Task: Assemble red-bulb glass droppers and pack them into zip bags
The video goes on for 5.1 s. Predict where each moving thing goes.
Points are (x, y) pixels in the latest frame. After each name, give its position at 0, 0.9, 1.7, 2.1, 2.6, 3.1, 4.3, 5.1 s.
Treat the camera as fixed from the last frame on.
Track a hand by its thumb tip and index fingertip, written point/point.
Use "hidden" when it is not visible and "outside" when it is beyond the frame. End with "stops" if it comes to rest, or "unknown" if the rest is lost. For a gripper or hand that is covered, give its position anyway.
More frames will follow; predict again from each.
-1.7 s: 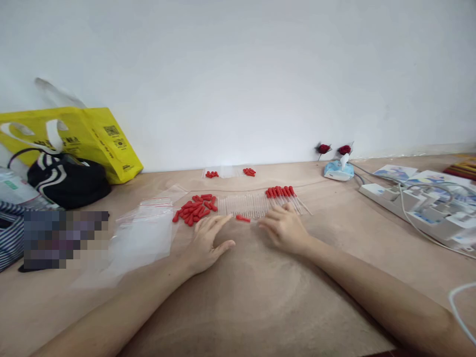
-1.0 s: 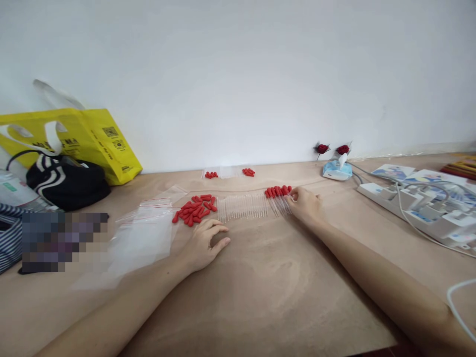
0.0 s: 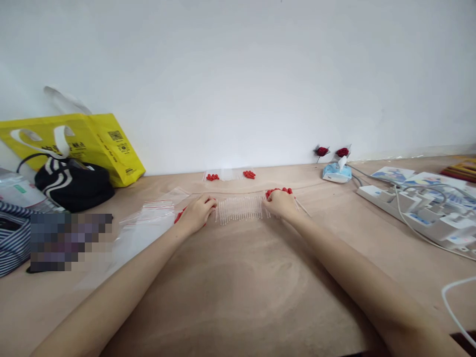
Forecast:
red rubber bulb: (213, 203) (234, 241) (230, 237) (233, 243) (233, 245) (267, 195) stops
clear glass dropper tube: (266, 206) (252, 235) (247, 240) (249, 243) (250, 243) (277, 207) hidden hidden
red rubber bulb: hidden hidden hidden hidden hidden hidden (203, 216) (236, 240)
clear glass dropper tube: hidden hidden hidden hidden hidden hidden (263, 208) (260, 228)
left hand: (214, 207)/(217, 209) (235, 242)/(239, 242) (234, 237)/(236, 240) (237, 244)/(239, 249) (238, 246)/(242, 249) (231, 242)/(230, 219) (209, 215)/(205, 215) (235, 244)/(238, 243)
right hand: (267, 202)/(270, 206) (259, 241)/(251, 239) (253, 247)/(244, 244) (259, 243)/(249, 245) (252, 243)/(248, 245) (279, 207)/(277, 203) (267, 205)/(267, 209) (267, 231)/(261, 231)

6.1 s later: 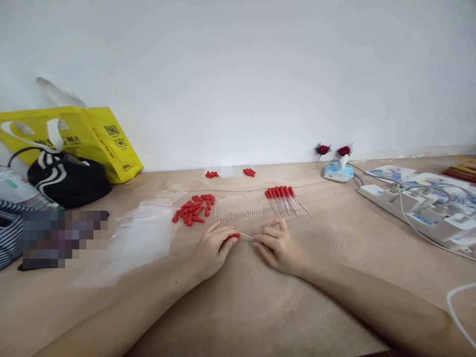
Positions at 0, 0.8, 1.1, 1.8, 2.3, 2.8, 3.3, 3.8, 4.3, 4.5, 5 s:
red rubber bulb: (233, 236) (233, 244) (232, 248) (271, 186) hidden hidden hidden hidden hidden hidden hidden
clear glass dropper tube: (251, 238) (251, 243) (250, 247) (282, 199) hidden hidden hidden hidden hidden hidden hidden
red-bulb glass dropper: hidden hidden hidden hidden (294, 200) (297, 200) (297, 200) (299, 198) (305, 201) (312, 200) (315, 201)
left hand: (235, 238)/(240, 238) (238, 247)/(241, 250) (239, 248)/(241, 251) (233, 245)/(234, 227) (233, 244)/(235, 233) stops
right hand: (258, 243)/(252, 244) (259, 242)/(255, 246) (251, 245)/(249, 248) (283, 203)/(282, 206) (288, 201)/(287, 200) (292, 199)/(293, 198) (293, 200)/(295, 201) (295, 202)/(295, 203) (298, 204)/(297, 203) (302, 199)/(304, 198) (311, 202)/(313, 196)

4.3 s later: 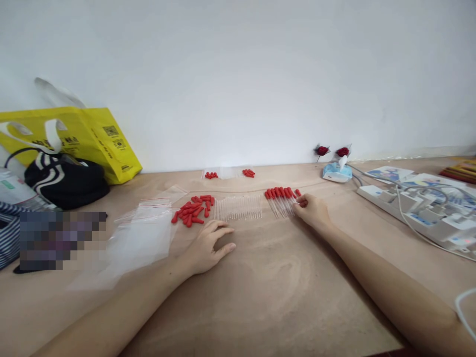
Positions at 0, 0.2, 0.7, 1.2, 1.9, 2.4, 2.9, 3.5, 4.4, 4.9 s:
red-bulb glass dropper: (304, 201) (311, 200) (315, 202) (311, 200) hidden hidden hidden hidden hidden hidden
red rubber bulb: hidden hidden hidden hidden hidden (204, 200) (213, 213) (229, 235) (230, 241) (231, 247)
clear glass dropper tube: hidden hidden hidden hidden (261, 205) (258, 199) (255, 226) (248, 233) (247, 240) (248, 244)
left hand: (233, 245)/(235, 234) (233, 245)/(235, 233) (233, 244)/(235, 234) (233, 244)/(235, 233) (206, 202)/(206, 202) (203, 203)/(210, 205) unknown
right hand: (297, 205)/(296, 203) (301, 200)/(304, 199) (310, 203)/(312, 196) (307, 200)/(304, 196) (264, 207)/(265, 204) (260, 204)/(261, 204) (262, 231)/(254, 229) (257, 237)/(253, 237) (258, 240)/(248, 244) (254, 243)/(249, 247)

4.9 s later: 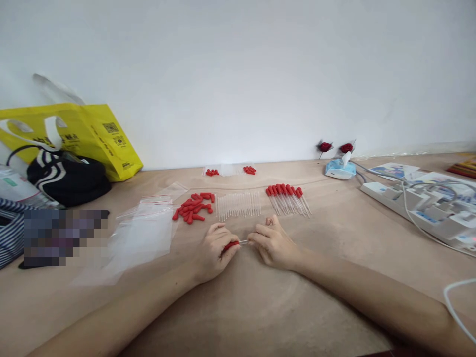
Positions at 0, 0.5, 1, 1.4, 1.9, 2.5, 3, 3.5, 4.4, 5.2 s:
red rubber bulb: (231, 244) (232, 245) (259, 197) (264, 192) stops
clear glass dropper tube: (249, 241) (249, 241) (268, 206) (267, 203) hidden hidden (269, 207) stops
red rubber bulb: hidden hidden hidden hidden hidden (235, 238) (237, 239) (224, 225) (228, 230) (233, 243)
red rubber bulb: hidden hidden hidden hidden hidden (229, 234) (230, 236) (220, 229) hidden hidden
clear glass dropper tube: hidden hidden hidden hidden (259, 204) (255, 214) (252, 229) (253, 226) (246, 233) (250, 241)
left hand: (238, 244)/(239, 248) (238, 245)/(240, 248) (230, 235)/(231, 221) (230, 236)/(231, 233) (206, 211)/(211, 210) (227, 237)/(232, 235) (239, 244)/(236, 233) (224, 227)/(225, 228) (234, 230)/(237, 231) (239, 243)/(241, 245)
right hand: (255, 240)/(250, 244) (250, 241)/(248, 247) (267, 206)/(265, 204) (267, 199)/(267, 200) (261, 200)/(264, 203) (258, 215)/(259, 217) (258, 233)/(252, 232) (259, 231)/(254, 230) (253, 240)/(246, 238) (253, 240)/(249, 242)

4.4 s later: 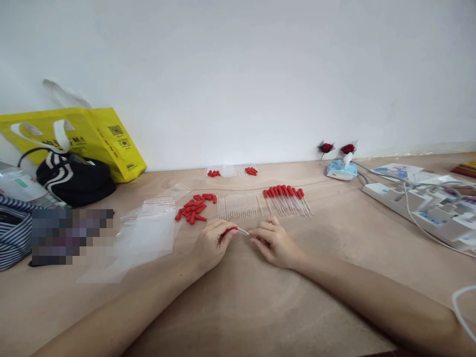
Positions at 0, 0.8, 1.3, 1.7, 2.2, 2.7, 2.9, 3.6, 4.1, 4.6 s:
red rubber bulb: (230, 230) (235, 243) (261, 195) (266, 193) hidden hidden hidden hidden hidden hidden
red rubber bulb: hidden hidden (226, 230) (227, 229) (227, 228) (226, 229) (223, 227) (233, 233) (229, 232) (234, 241)
clear glass dropper tube: (248, 233) (252, 241) (271, 204) (269, 204) hidden hidden hidden hidden hidden hidden
clear glass dropper tube: hidden hidden hidden hidden (257, 206) (256, 204) (256, 202) (251, 232) (246, 235) (251, 239)
left hand: (235, 230)/(238, 232) (241, 243)/(243, 245) (230, 232)/(229, 221) (227, 230)/(230, 227) (227, 229)/(231, 228) (227, 229)/(230, 231) (225, 229)/(227, 229) (237, 236)/(240, 234) (235, 232)/(239, 232) (241, 242)/(242, 245)
right hand: (254, 240)/(248, 238) (254, 240)/(250, 242) (269, 208)/(267, 210) (272, 198)/(272, 199) (259, 202)/(262, 203) (258, 202)/(263, 204) (260, 201)/(263, 203) (260, 236)/(252, 235) (254, 243)/(246, 240) (258, 239)/(251, 242)

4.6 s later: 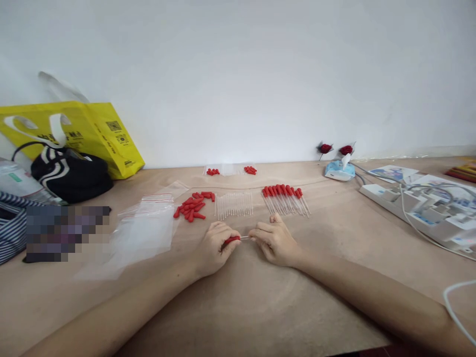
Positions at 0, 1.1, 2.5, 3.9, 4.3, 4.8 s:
red rubber bulb: (233, 239) (255, 194) (259, 193) stops
clear glass dropper tube: (250, 237) (261, 204) stops
red rubber bulb: hidden hidden (212, 198) (230, 230) (228, 233) (231, 240)
clear glass dropper tube: hidden hidden (265, 209) (246, 233) (245, 235) (248, 239)
left hand: (239, 241)/(241, 243) (226, 228)/(227, 227) (213, 196)/(218, 200) (233, 233)/(237, 233) (233, 233)/(237, 236) (237, 243)/(240, 245)
right hand: (257, 238)/(249, 240) (262, 202)/(261, 199) (270, 213)/(269, 216) (253, 239)/(244, 237) (252, 240)/(241, 238) (249, 240)/(244, 242)

